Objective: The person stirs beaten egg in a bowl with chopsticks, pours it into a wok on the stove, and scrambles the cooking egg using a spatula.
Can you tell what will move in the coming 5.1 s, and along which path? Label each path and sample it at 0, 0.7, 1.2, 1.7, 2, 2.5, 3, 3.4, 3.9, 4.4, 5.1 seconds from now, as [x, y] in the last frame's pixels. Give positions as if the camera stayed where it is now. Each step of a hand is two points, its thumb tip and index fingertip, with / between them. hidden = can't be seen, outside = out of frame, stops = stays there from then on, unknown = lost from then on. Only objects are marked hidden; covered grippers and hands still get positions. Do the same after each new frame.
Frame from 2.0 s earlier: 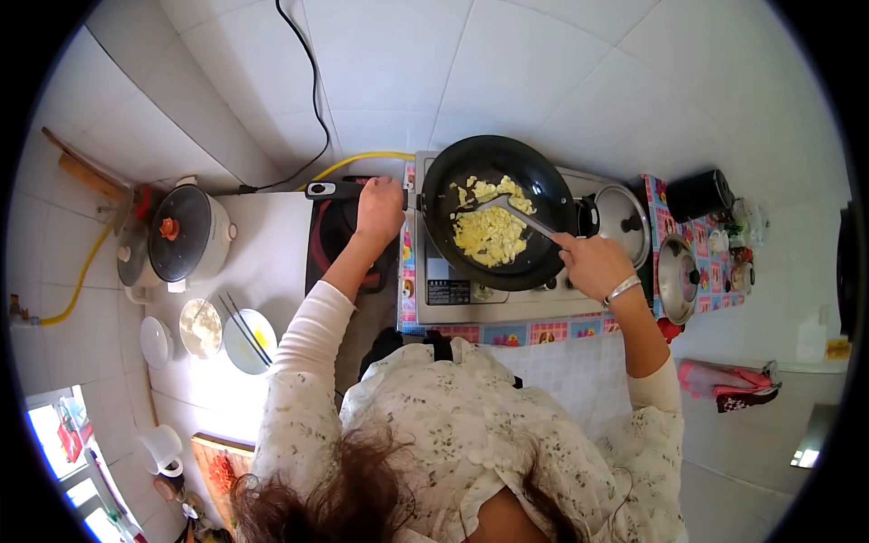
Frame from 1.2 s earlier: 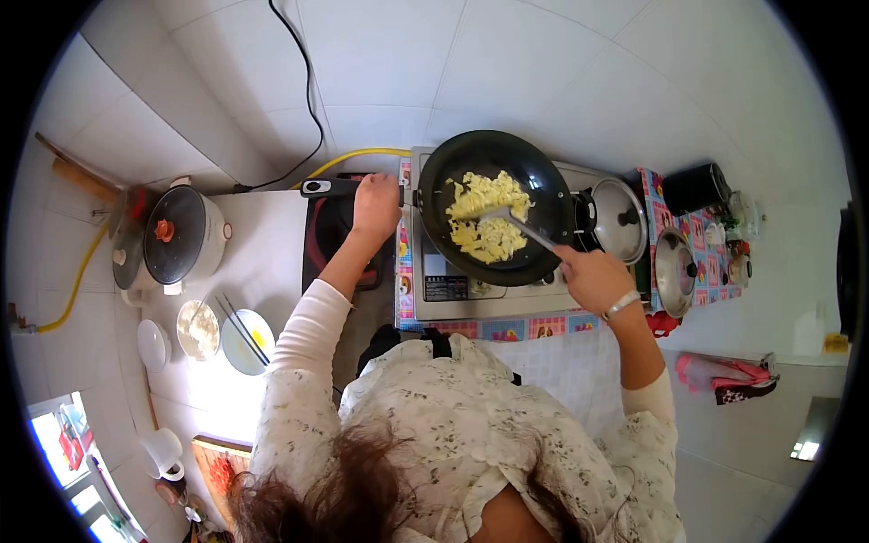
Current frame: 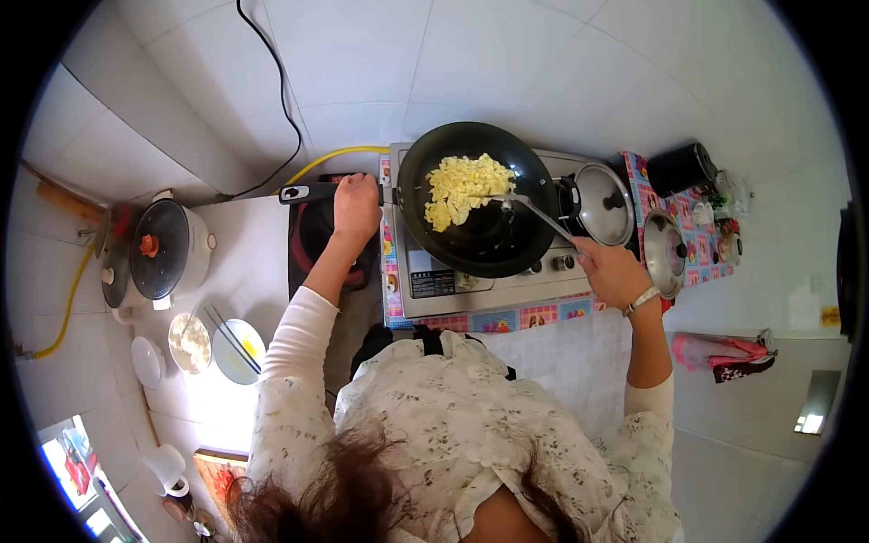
metal spatula: [538, 212] [493, 205] [543, 208] [536, 197] [527, 202] [534, 196] [519, 205] [513, 194] [510, 195] [492, 207] [508, 200]
scrambled egg: [463, 186] [458, 210] [475, 207] [471, 209] stops
right hand: [585, 257]/[580, 244] [545, 236]/[534, 225] [593, 247]/[585, 240] [588, 235]/[583, 232] [571, 235]/[566, 228] [572, 231]/[568, 222] [562, 244]/[556, 233] [545, 241]/[539, 227] [545, 244]/[539, 233] [541, 247]/[534, 237] [545, 243]/[540, 232]

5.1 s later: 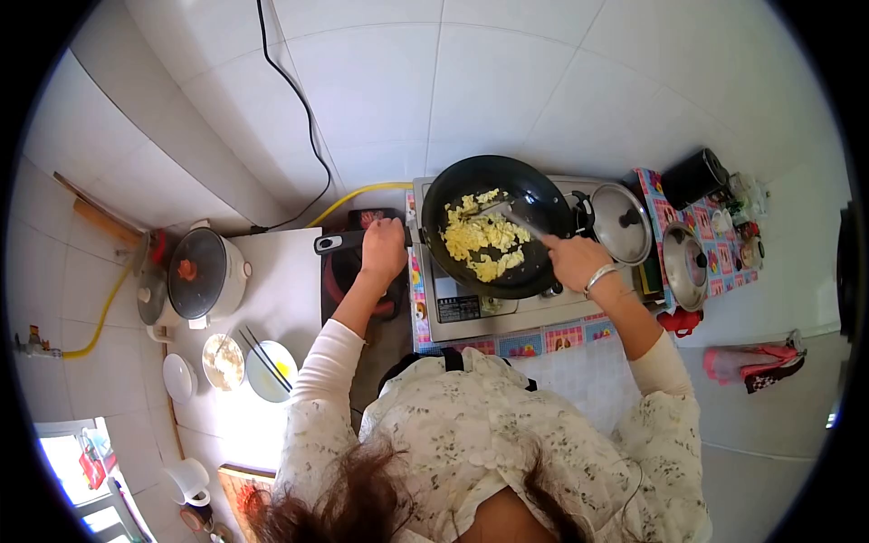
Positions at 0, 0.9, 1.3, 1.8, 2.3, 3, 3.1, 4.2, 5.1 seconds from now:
metal spatula: [520, 221] [528, 218] [510, 231] [515, 216] [525, 222] [531, 239] [528, 239] [525, 230] [529, 237]
right hand: [556, 259]/[552, 249] [565, 255]/[558, 244] [554, 268]/[547, 254] [557, 251]/[551, 242] [564, 256]/[557, 242] [575, 275]/[567, 261] [566, 276]/[559, 262] [563, 268]/[557, 254] [570, 279]/[562, 265]

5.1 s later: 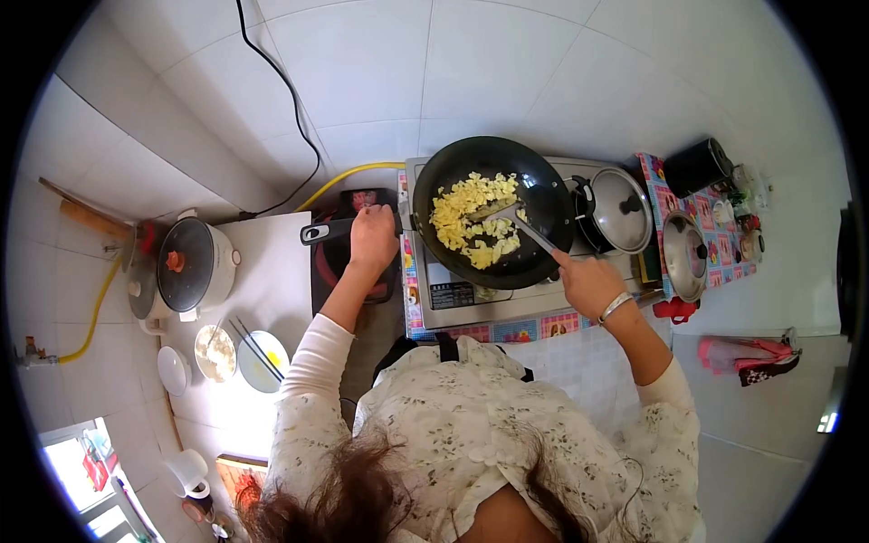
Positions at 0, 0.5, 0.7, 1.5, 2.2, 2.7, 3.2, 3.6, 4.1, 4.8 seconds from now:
metal spatula: [525, 227] [509, 230] [528, 215] [538, 209] [536, 206] [540, 202] [520, 211] [523, 206] [524, 204] [519, 209]
right hand: [569, 273]/[560, 257] [553, 273]/[546, 255] [568, 257]/[561, 240] [580, 247]/[572, 231] [577, 244]/[568, 231] [586, 240]/[576, 228] [566, 242]/[559, 230] [570, 231]/[561, 220] [568, 231]/[561, 221] [563, 240]/[556, 230]

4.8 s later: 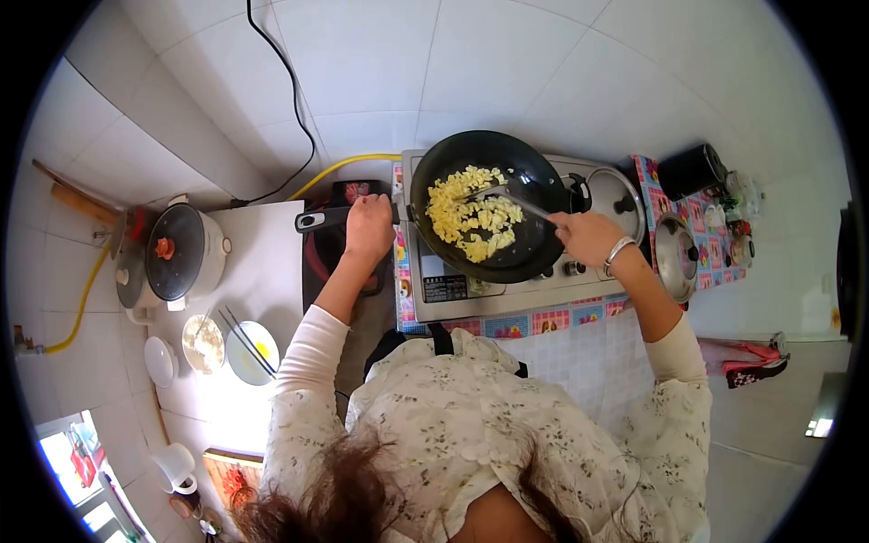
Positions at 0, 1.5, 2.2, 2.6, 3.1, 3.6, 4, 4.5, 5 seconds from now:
metal spatula: [519, 202] [524, 235] [526, 222] [526, 224] [549, 231] [549, 216] [513, 215] [532, 207] [533, 216]
scrambled egg: [471, 213] [466, 208] [464, 208] [466, 206] [468, 202] [461, 197] stops
left hand: [382, 220]/[385, 212] [383, 221]/[386, 213] [382, 221]/[385, 213] [381, 220]/[385, 212] [373, 198]/[377, 194] stops
right hand: [563, 235]/[555, 225] [572, 284]/[563, 264] [570, 270]/[562, 251] [568, 267]/[561, 252] [596, 281]/[587, 266] [587, 262]/[580, 248] [549, 262]/[544, 247] [572, 257]/[564, 242] [562, 269]/[557, 254]

